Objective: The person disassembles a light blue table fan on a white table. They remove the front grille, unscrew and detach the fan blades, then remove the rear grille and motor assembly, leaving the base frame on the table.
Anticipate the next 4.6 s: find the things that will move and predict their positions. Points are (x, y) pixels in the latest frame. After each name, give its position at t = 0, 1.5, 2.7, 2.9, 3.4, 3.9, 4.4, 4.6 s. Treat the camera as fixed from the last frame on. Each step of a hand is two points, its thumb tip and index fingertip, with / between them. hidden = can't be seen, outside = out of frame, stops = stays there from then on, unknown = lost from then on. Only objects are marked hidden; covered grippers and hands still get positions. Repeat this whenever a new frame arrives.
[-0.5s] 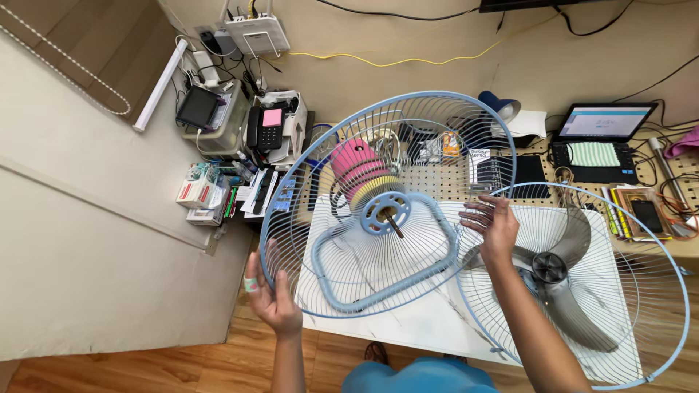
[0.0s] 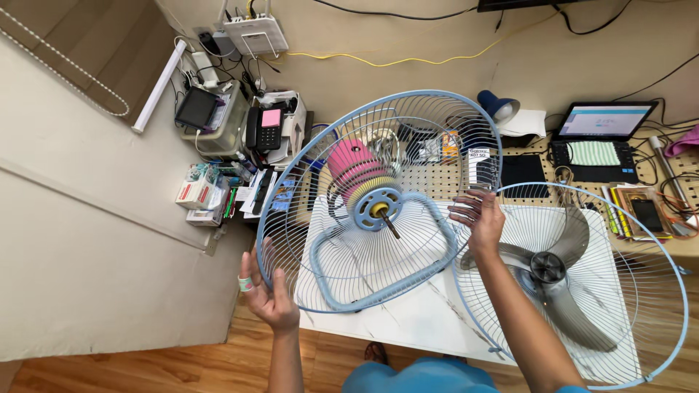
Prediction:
mint green plastic lock nut: hidden hidden (505, 300) (500, 296) (436, 257) (375, 217) (370, 210) (370, 210)
left hand: (277, 270)/(247, 252) (378, 219)/(374, 197) (377, 223)/(362, 212) (375, 223)/(364, 211) (377, 220)/(366, 207) (370, 218)/(365, 203) stops
right hand: (495, 193)/(470, 193) (487, 185)/(466, 184) (501, 302)/(511, 290) (491, 308)/(504, 291) (426, 272)/(446, 247) (369, 232)/(383, 211) (364, 224)/(370, 206) (364, 224)/(369, 205)

